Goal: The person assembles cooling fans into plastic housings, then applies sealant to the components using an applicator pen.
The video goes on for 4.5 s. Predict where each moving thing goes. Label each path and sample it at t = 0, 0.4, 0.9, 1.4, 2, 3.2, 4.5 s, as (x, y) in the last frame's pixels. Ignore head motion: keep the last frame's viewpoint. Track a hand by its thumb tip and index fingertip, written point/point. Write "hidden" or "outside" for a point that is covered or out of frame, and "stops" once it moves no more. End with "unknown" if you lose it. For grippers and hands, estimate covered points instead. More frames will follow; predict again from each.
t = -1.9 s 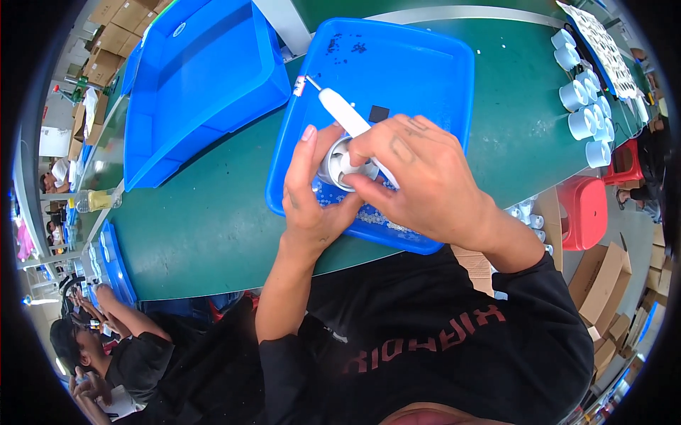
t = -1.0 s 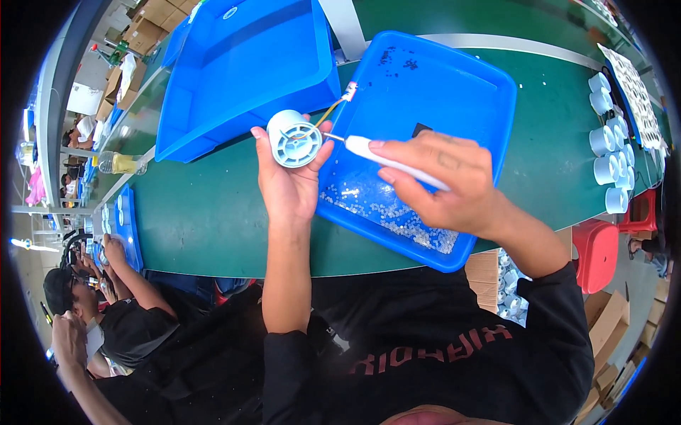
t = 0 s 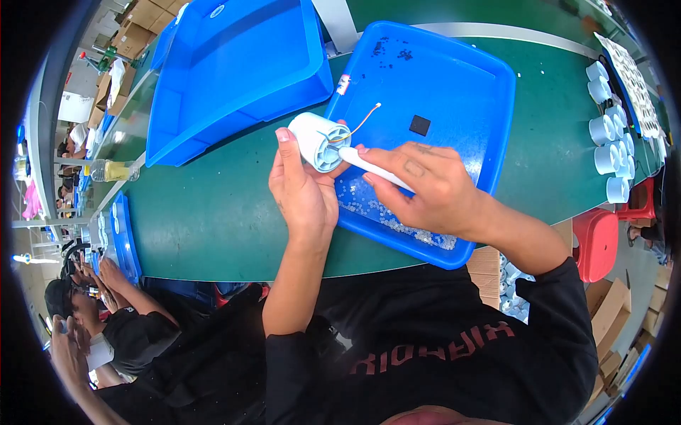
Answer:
white applicator pen: (375, 170) (357, 171) (353, 169) (354, 166) (353, 168) (345, 166) (346, 159)
white fan housing with wire: (319, 142) (332, 149) (331, 152) (326, 145) (331, 152) (323, 152) (325, 147)
left hand: (272, 135)/(311, 122) (293, 130)/(320, 126) (296, 135)/(319, 132) (293, 130)/(312, 128) stops
right hand: (375, 179)/(365, 154) (363, 190)/(357, 162) (361, 193)/(356, 168) (357, 183)/(353, 158) (359, 189)/(356, 164) (356, 192)/(356, 162) (356, 187)/(351, 157)

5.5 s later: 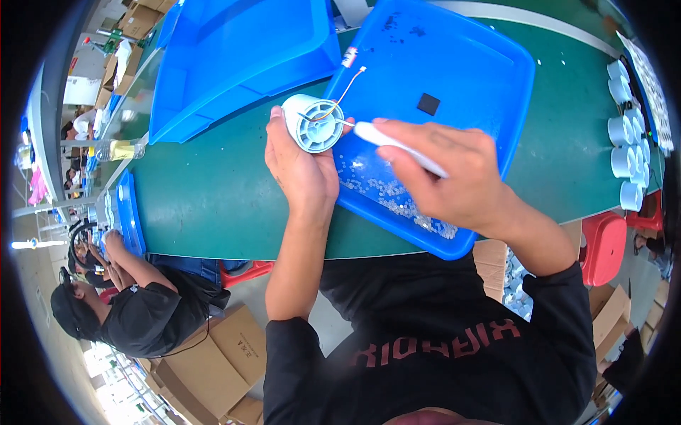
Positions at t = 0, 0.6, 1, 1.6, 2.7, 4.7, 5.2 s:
white applicator pen: (398, 147) (446, 83) (440, 113) (431, 184) (418, 175) (491, 120) (470, 98)
white fan housing with wire: (313, 123) (312, 115) (333, 121) (364, 125) (368, 123) (352, 124) (246, 42)
left hand: (272, 111)/(302, 102) (295, 106)/(281, 94) (369, 126)/(287, 94) (383, 136)/(348, 108) (388, 138)/(341, 101) (277, 97)/(344, 80) (233, 16)/(246, 21)
right hand: (388, 157)/(384, 128) (435, 115)/(421, 63) (420, 124)/(411, 116) (411, 174)/(381, 145) (414, 174)/(369, 141) (454, 107)/(444, 93) (442, 94)/(431, 82)

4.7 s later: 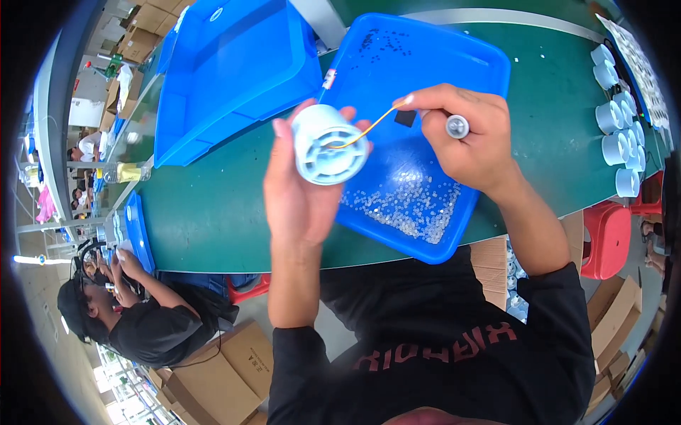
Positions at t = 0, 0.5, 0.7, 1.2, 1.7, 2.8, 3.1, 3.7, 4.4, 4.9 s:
white applicator pen: (458, 126) (439, 107) (441, 105) (632, 184) (644, 199) (420, 84) (430, 59) (417, 143) (433, 16) (444, 19)
white fan housing with wire: (328, 145) (230, 81) (247, 61) (256, 67) (266, 67) stops
white fan housing with wire: (628, 183) (628, 183) (628, 183) (623, 180) (636, 181) (215, 172) (212, 178) (261, 143) (269, 143) (270, 146)
left hand: (260, 126)/(321, 103) (218, 53)/(232, 53) (254, 32)/(255, 57) (265, 44)/(262, 61) (251, 43)/(246, 22) (192, 162)/(219, 140) (208, 152)/(220, 148) (231, 130)/(265, 110) (244, 125)/(278, 117) (244, 124)/(282, 119)
right hand: (422, 118)/(409, 107) (411, 107)/(400, 97) (420, 105)/(409, 92) (624, 172)/(636, 171) (632, 182)/(639, 186) (405, 94)/(390, 79) (430, 68)/(411, 64) (396, 168)/(408, 161) (410, 37)/(422, 31) (426, 21)/(434, 29)

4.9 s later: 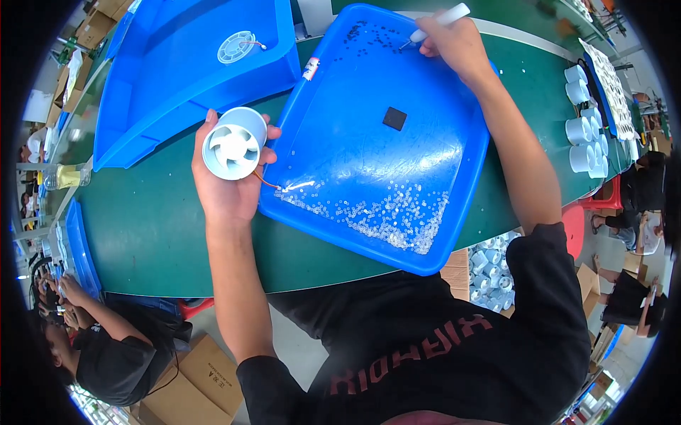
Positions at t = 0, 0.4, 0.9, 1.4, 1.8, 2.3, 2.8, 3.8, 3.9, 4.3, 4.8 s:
white applicator pen: (437, 23) (423, 24) (440, 75) (434, 93) (414, 125) (423, 124) (402, 139) (351, 141) (349, 144) (351, 142) (445, 85)
white fan housing with wire: (234, 145) (229, 148) (232, 134) (284, 109) (287, 115) (255, 132) (283, 119) (312, 128) (311, 131) (314, 130) (156, 82)
left hand: (204, 115)/(250, 112) (195, 122)/(250, 117) (201, 122)/(239, 106) (250, 117)/(274, 97) (251, 123)/(274, 97) (217, 134)/(236, 93) (258, 131)/(258, 97) (281, 131)/(296, 126) (279, 135)/(294, 129) (284, 134)/(298, 130) (134, 70)/(152, 60)
right hand: (419, 22)/(422, 31) (398, 33)/(416, 41) (407, 81)/(423, 97) (414, 105)/(412, 93) (417, 132)/(408, 114) (420, 137)/(419, 115) (401, 152)/(399, 130) (367, 172)/(366, 145) (363, 173)/(361, 151) (362, 168)/(357, 146) (423, 100)/(447, 62)

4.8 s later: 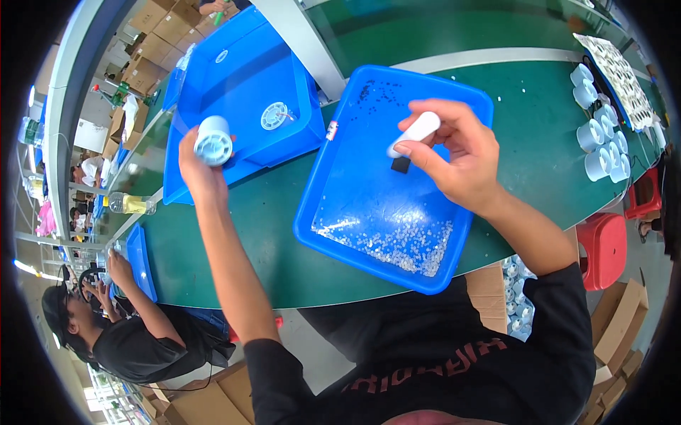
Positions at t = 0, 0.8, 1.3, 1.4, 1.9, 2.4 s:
white fan housing with wire: (214, 141) (219, 137) (231, 128) (229, 131) (257, 137) (269, 134)
left hand: (195, 132)/(208, 123) (283, 119)/(278, 92) (282, 127)/(90, 115) (288, 132)/(69, 135) (308, 141)/(110, 119) (308, 140)/(159, 91)
right hand: (402, 149)/(412, 116) (402, 138)/(418, 122) (410, 142)/(422, 130) (409, 142)/(422, 130) (406, 150)/(418, 135) unknown

